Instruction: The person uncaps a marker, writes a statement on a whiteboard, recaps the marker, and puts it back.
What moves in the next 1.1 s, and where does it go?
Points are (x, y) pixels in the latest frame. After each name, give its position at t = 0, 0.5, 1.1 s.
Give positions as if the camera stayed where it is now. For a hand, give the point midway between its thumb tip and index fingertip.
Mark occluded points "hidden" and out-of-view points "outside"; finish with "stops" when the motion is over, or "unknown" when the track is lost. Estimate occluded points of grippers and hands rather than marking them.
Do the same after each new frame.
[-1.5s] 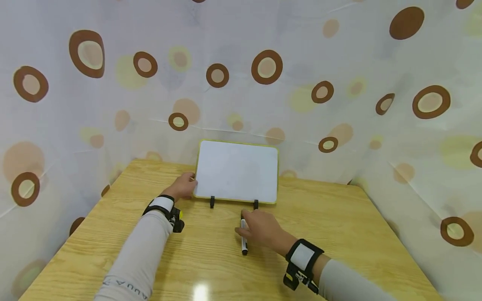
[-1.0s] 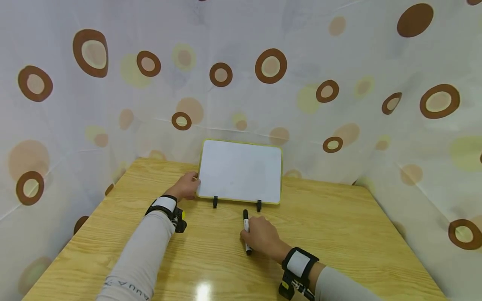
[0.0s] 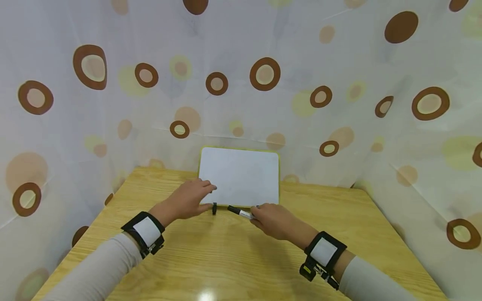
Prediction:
black marker cap: (234, 210) (229, 215) (226, 218)
left hand: (221, 195) (232, 217) (229, 220)

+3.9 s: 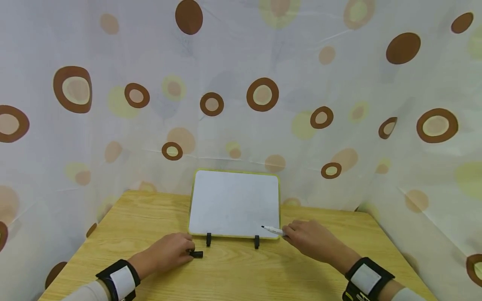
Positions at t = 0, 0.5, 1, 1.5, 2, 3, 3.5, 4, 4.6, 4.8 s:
white-barrelled marker: (281, 232) (279, 232) (248, 245) (245, 239) (243, 237) (253, 214) (256, 220) (275, 207) stops
left hand: (200, 254) (203, 249) (239, 239) (240, 240) (240, 237) (247, 217) (251, 223) (221, 185) (199, 178) (202, 183)
right hand: (290, 235) (287, 235) (261, 243) (257, 239) (255, 237) (247, 217) (249, 219) (265, 206) stops

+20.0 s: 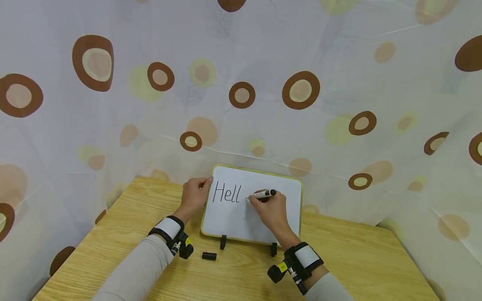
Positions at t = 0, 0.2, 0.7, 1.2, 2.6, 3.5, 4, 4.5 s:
white-barrelled marker: (261, 195) (261, 195) (259, 195) (258, 194) (259, 193) (273, 192) stops
right hand: (255, 194) (256, 194) (254, 193) (253, 192) (254, 192) (267, 190) (267, 192) (266, 194)

